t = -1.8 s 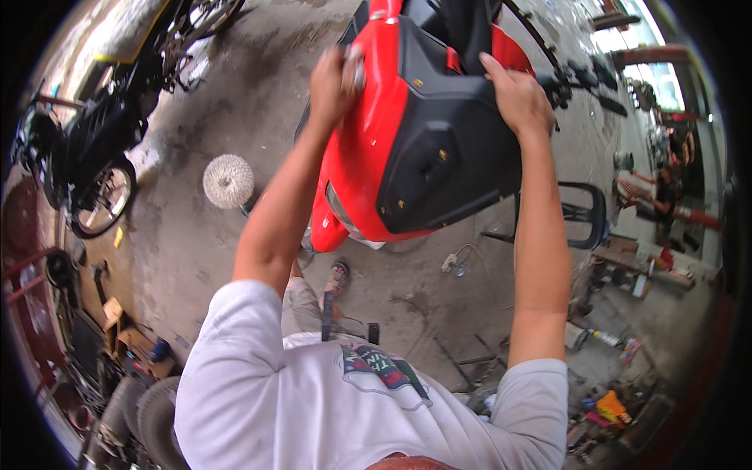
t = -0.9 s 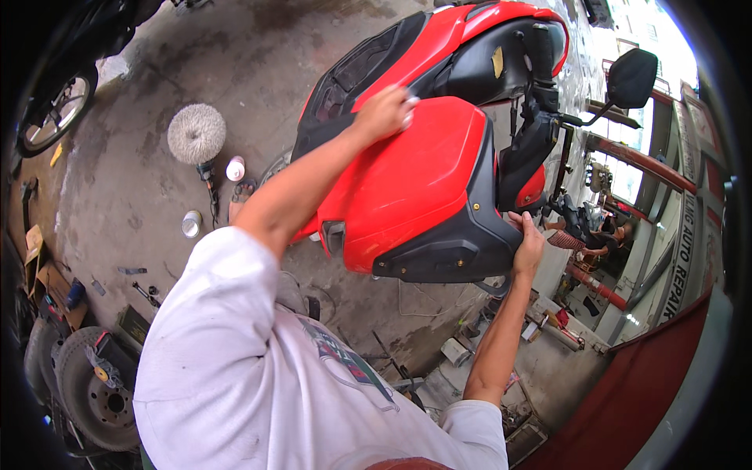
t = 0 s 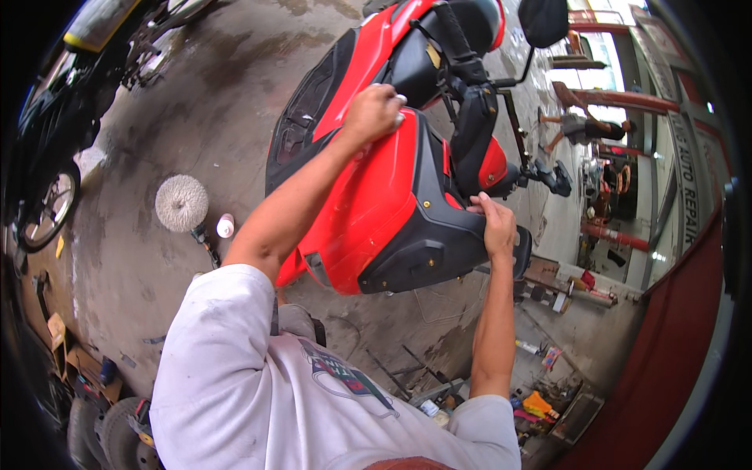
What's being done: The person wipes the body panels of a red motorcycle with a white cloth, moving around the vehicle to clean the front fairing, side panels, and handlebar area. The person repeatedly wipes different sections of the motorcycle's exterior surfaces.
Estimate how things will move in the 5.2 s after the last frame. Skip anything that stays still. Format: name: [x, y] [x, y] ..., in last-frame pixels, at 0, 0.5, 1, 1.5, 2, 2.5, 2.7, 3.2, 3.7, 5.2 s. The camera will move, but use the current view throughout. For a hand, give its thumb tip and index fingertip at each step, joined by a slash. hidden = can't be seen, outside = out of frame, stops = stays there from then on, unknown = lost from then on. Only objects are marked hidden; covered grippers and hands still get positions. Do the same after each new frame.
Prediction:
small white cloth: [397, 108] [394, 97] [393, 122] [391, 151] [398, 163] [390, 158] [387, 157] [379, 152] [359, 233] [366, 180]
left hand: [396, 96]/[383, 101] [394, 113]/[388, 110] [389, 98]/[382, 93] [397, 157]/[396, 155] [394, 158]/[392, 157] [386, 119]/[381, 116] [378, 130]/[378, 127] [387, 157]/[382, 156] [363, 235]/[370, 230] [369, 199]/[373, 194]
right hand: [482, 194]/[473, 199] [464, 188]/[461, 195] [465, 177]/[464, 183] [465, 191]/[463, 196] [469, 188]/[467, 193] [466, 184]/[465, 190] [463, 184]/[465, 190] [463, 185]/[466, 191] [469, 181]/[469, 186] [477, 168]/[473, 162]

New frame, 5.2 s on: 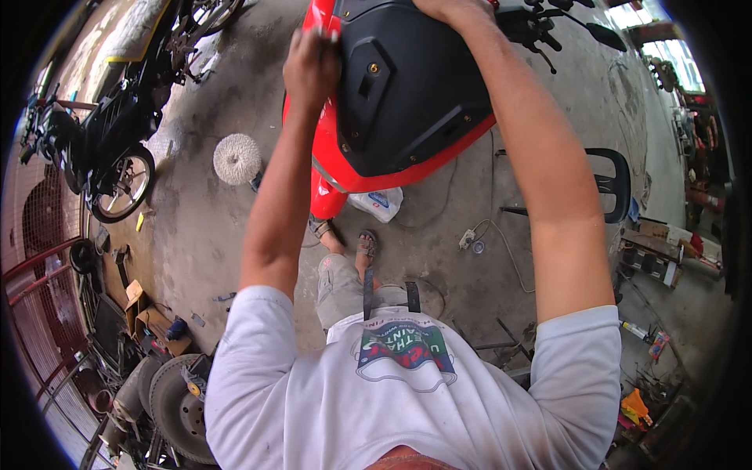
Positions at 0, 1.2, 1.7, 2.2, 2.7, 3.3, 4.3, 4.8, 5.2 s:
small white cloth: [320, 33] [383, 182] [464, 134] [459, 127] [434, 143] [442, 150] [477, 114] stops
left hand: [335, 53]/[336, 47] [371, 184]/[370, 188] [449, 140]/[442, 142] [442, 137]/[441, 142] [428, 148]/[425, 151] [435, 157]/[434, 159] [463, 128]/[456, 129] [455, 129]/[451, 132] [457, 121]/[451, 122]
right hand: outside [390, 57]/outside [386, 37]/outside [373, 58]/[323, 20] [373, 58]/[334, 30] [360, 64]/[301, 35] [361, 52]/[308, 24] [356, 48]/[305, 23] [361, 55]/[308, 27]

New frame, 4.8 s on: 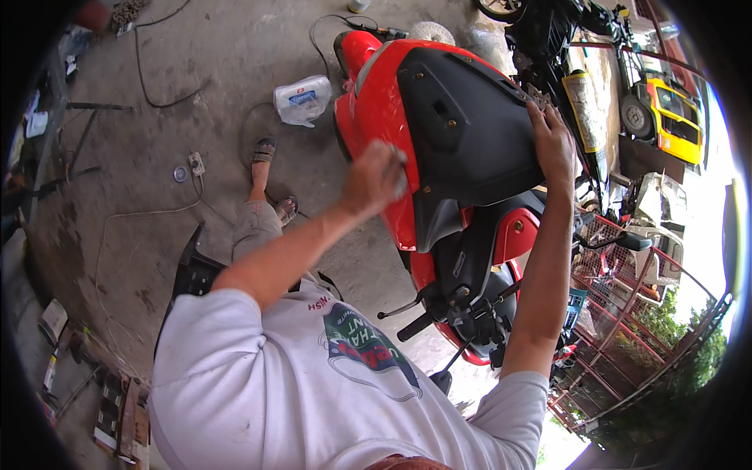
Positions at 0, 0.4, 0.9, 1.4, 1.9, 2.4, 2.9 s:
small white cloth: [398, 175] [403, 175] [393, 149] [387, 119] [401, 56] [397, 68] [370, 93]
left hand: [394, 145]/[390, 142] [407, 148]/[402, 146] [396, 131]/[393, 128] [391, 102]/[388, 101] [401, 60]/[404, 58] [396, 69]/[398, 64] [378, 81]/[380, 78]
right hand: [530, 101]/[550, 101] [525, 99]/[546, 101] [524, 98]/[544, 102] [527, 105]/[549, 105] [532, 121]/[551, 114] [531, 132]/[551, 120] [532, 141]/[554, 127]

